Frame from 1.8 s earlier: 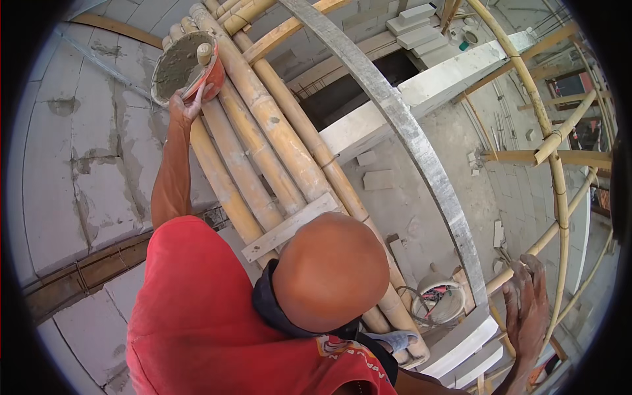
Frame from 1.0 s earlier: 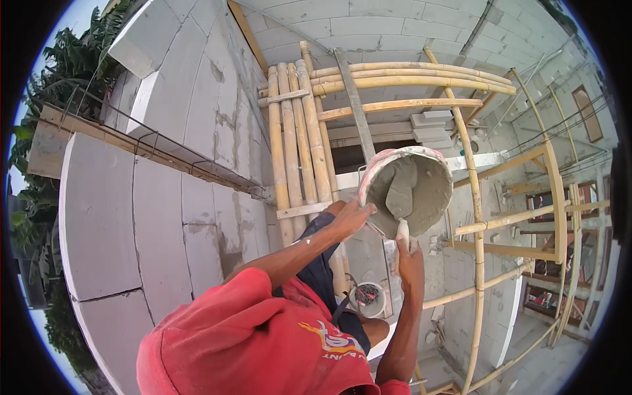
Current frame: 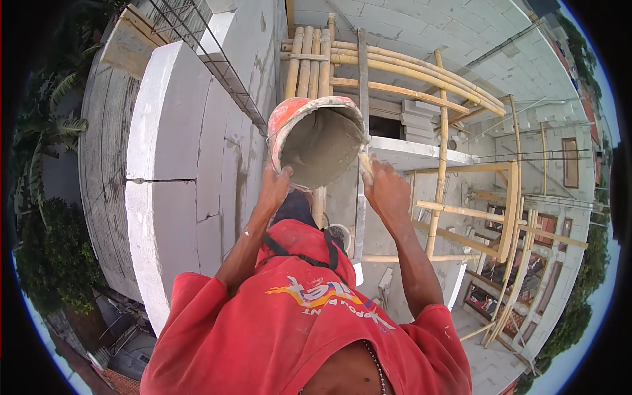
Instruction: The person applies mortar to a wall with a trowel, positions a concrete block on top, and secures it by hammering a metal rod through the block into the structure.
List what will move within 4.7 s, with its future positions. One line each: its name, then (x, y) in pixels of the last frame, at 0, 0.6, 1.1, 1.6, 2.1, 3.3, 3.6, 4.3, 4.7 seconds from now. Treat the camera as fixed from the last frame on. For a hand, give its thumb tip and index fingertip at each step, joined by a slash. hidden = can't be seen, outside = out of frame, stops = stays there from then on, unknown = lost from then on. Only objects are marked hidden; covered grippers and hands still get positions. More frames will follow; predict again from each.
orange mortar bucket: (318, 141) (291, 89) (279, 99) (279, 147) (291, 108) (290, 90) (293, 90) (286, 76) (294, 55)
wooden-handled trowel: (362, 156) (299, 97) (273, 32) (257, 65) (322, 95) (234, 28) (220, 24) (288, 15) (309, 55)
left hand: (289, 172)/(285, 156) (263, 117)/(265, 119) (264, 122)/(268, 124) (263, 168)/(262, 170) (275, 131)/(269, 126) (277, 111)/(280, 115) (282, 113)/(282, 118) (276, 95)/(275, 97) (275, 80)/(265, 67)
right hand: (363, 176)/(373, 159) (325, 118)/(322, 120) (295, 44)/(289, 52) (279, 77)/(275, 62) (338, 107)/(344, 105) (265, 29)/(253, 22) (251, 19)/(236, 18) (311, 22)/(314, 19) (314, 69)/(321, 69)

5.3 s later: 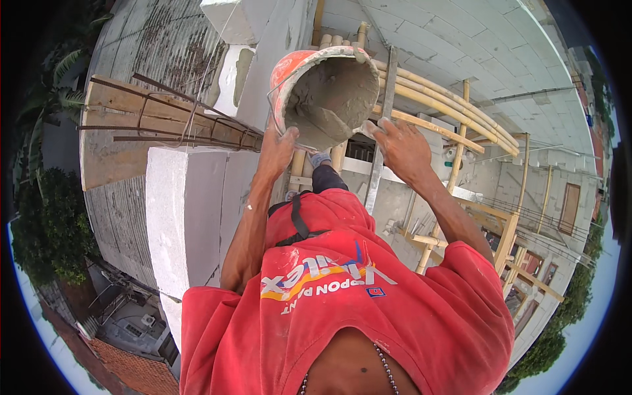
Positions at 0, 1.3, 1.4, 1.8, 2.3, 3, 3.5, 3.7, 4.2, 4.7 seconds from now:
orange mortar bucket: (325, 98) (303, 111) (306, 116) (302, 120) (311, 117) (311, 115) (318, 117) (302, 130) (310, 133) (287, 153)
wooden-handled trowel: (341, 125) (301, 68) (286, 61) (257, 29) outside outside (221, 11) (263, 42) (358, 133) (298, 170)
left hand: (294, 134)/(284, 109) (290, 140)/(295, 136) (294, 145)/(299, 139) (290, 153)/(295, 149) (296, 150)/(299, 148) (302, 148)/(304, 141) (304, 143)/(307, 142) (300, 148)/(304, 145) (289, 158)/(294, 160) (268, 181)/(272, 178)
right hand: (389, 141)/(374, 121) (335, 94)/(330, 79) (314, 83)/(309, 64) (282, 47)/(283, 47) outside outside outside outside (374, 137)/(372, 131) (351, 254)/(355, 255)

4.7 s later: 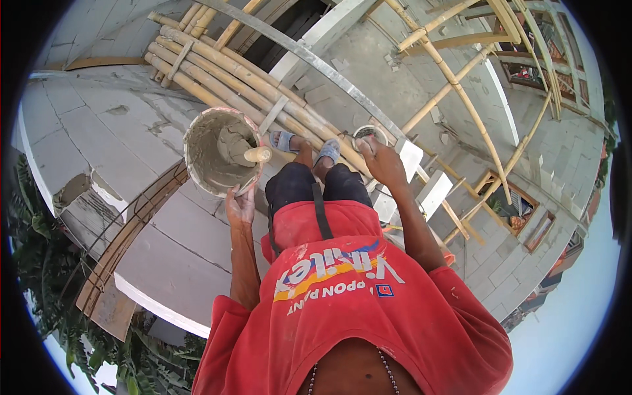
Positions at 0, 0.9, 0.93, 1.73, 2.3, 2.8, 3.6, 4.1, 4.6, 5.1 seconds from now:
orange mortar bucket: (224, 152) (226, 111) (225, 109) hidden hidden (286, 109) stops
wooden-handled trowel: (243, 151) (227, 98) (225, 95) hidden hidden hidden hidden hidden hidden hidden
small white concrete block: hidden (405, 198) (405, 198) (380, 212) (376, 213) (384, 211) (355, 143) (353, 155) (351, 156) (356, 161)
left hand: (236, 188)/(236, 182) (219, 129)/(223, 125) (218, 127)/(222, 123) (232, 101)/(226, 98) (247, 83)/(238, 78) unknown
right hand: (355, 153)/(364, 146) (371, 213)/(377, 213) (373, 211)/(380, 207) (364, 218)/(372, 226) (361, 222)/(372, 225) (386, 220)/(385, 219) (365, 141)/(362, 139) (367, 133)/(367, 131) (368, 135)/(369, 133) (371, 147)/(371, 147)

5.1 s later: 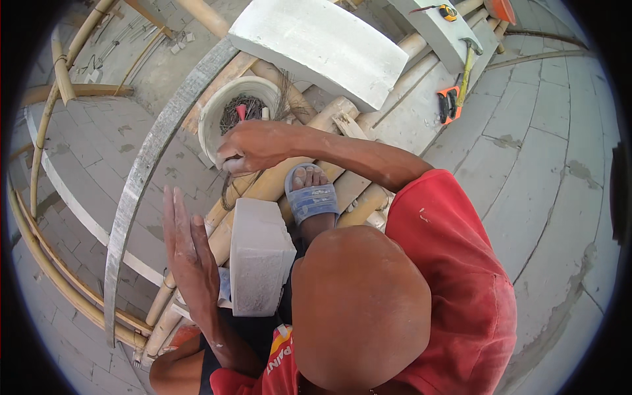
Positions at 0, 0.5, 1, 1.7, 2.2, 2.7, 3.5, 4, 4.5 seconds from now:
small white concrete block: (261, 257) (261, 257) (253, 264) (241, 265) (252, 267) (253, 265) (257, 252) (167, 287) hidden
yellow-handled claw hammer: (466, 67) (466, 67) (470, 65) (278, 244) (342, 309) (305, 282) (256, 121) (190, 273) hidden
metal nail: (231, 158) (223, 257) (253, 292) hidden hidden hidden hidden (169, 303) hidden
left hand: (204, 216)/(188, 194) (233, 257)/(231, 241) (255, 301)/(244, 298) (263, 296)/(255, 290) (271, 296)/(258, 286) (268, 298)/(258, 288) (291, 277)/(233, 262) (214, 304)/(160, 302) unknown
right hand: (236, 163)/(237, 158) (382, 63)/(380, 62) (433, 69)/(430, 76) (330, 203)/(318, 177) (340, 235)/(317, 215) (336, 222)/(320, 201) (277, 111)/(292, 120) (181, 4)/outside unknown

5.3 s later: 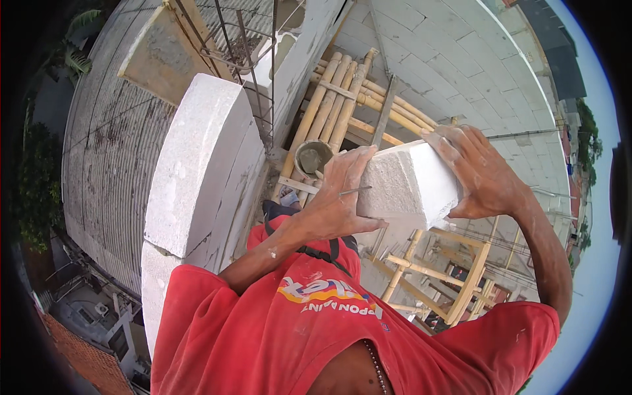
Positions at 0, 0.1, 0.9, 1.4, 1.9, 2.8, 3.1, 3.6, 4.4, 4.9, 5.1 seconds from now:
small white concrete block: (410, 185) (416, 152) outside outside (250, 7) (260, 24) (264, 27) (270, 27) (260, 53) stops
metal nail: (357, 190) (366, 163) outside (243, 35) (246, 54) hidden hidden hidden hidden hidden hidden
left hand: (375, 226)/(369, 149) (368, 204)/(359, 129) (259, 87)/(197, 87) (266, 91)/(191, 91) (267, 91)/(193, 88) (261, 95)/(193, 91) (261, 103)/(194, 97) (262, 106)/(197, 93) (266, 91)/(270, 77) stops
right hand: (448, 212)/(429, 137) (465, 177)/(429, 96) outside outside outside/(219, 2) (289, 27)/(236, 17) (293, 29)/(240, 17) (295, 23)/(240, 19) (298, 27)/(244, 19) stops

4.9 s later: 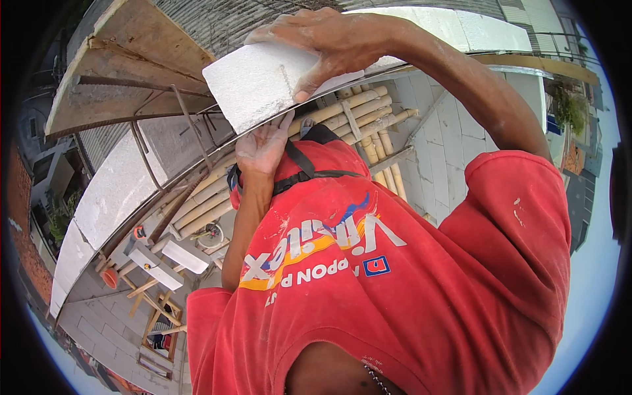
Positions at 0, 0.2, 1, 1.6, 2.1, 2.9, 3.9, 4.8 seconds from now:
small white concrete block: (263, 83) (263, 85) (270, 86) (281, 72) (276, 74) (303, 64) (280, 55) (280, 55)
left hand: (246, 116)/(264, 98) (247, 116)/(265, 97) (244, 113)/(259, 93) (253, 127)/(271, 107) (249, 129)/(265, 112) (131, 230)/(114, 195) (136, 224)/(117, 182) (237, 185)/(233, 178)
right hand: (311, 102)/(263, 39) (311, 102)/(263, 39) (312, 88)/(253, 39) (316, 81)/(260, 34) (314, 73)/(259, 36) (353, 68)/(306, 20) (281, 229)/(295, 225) (244, 224)/(249, 226)

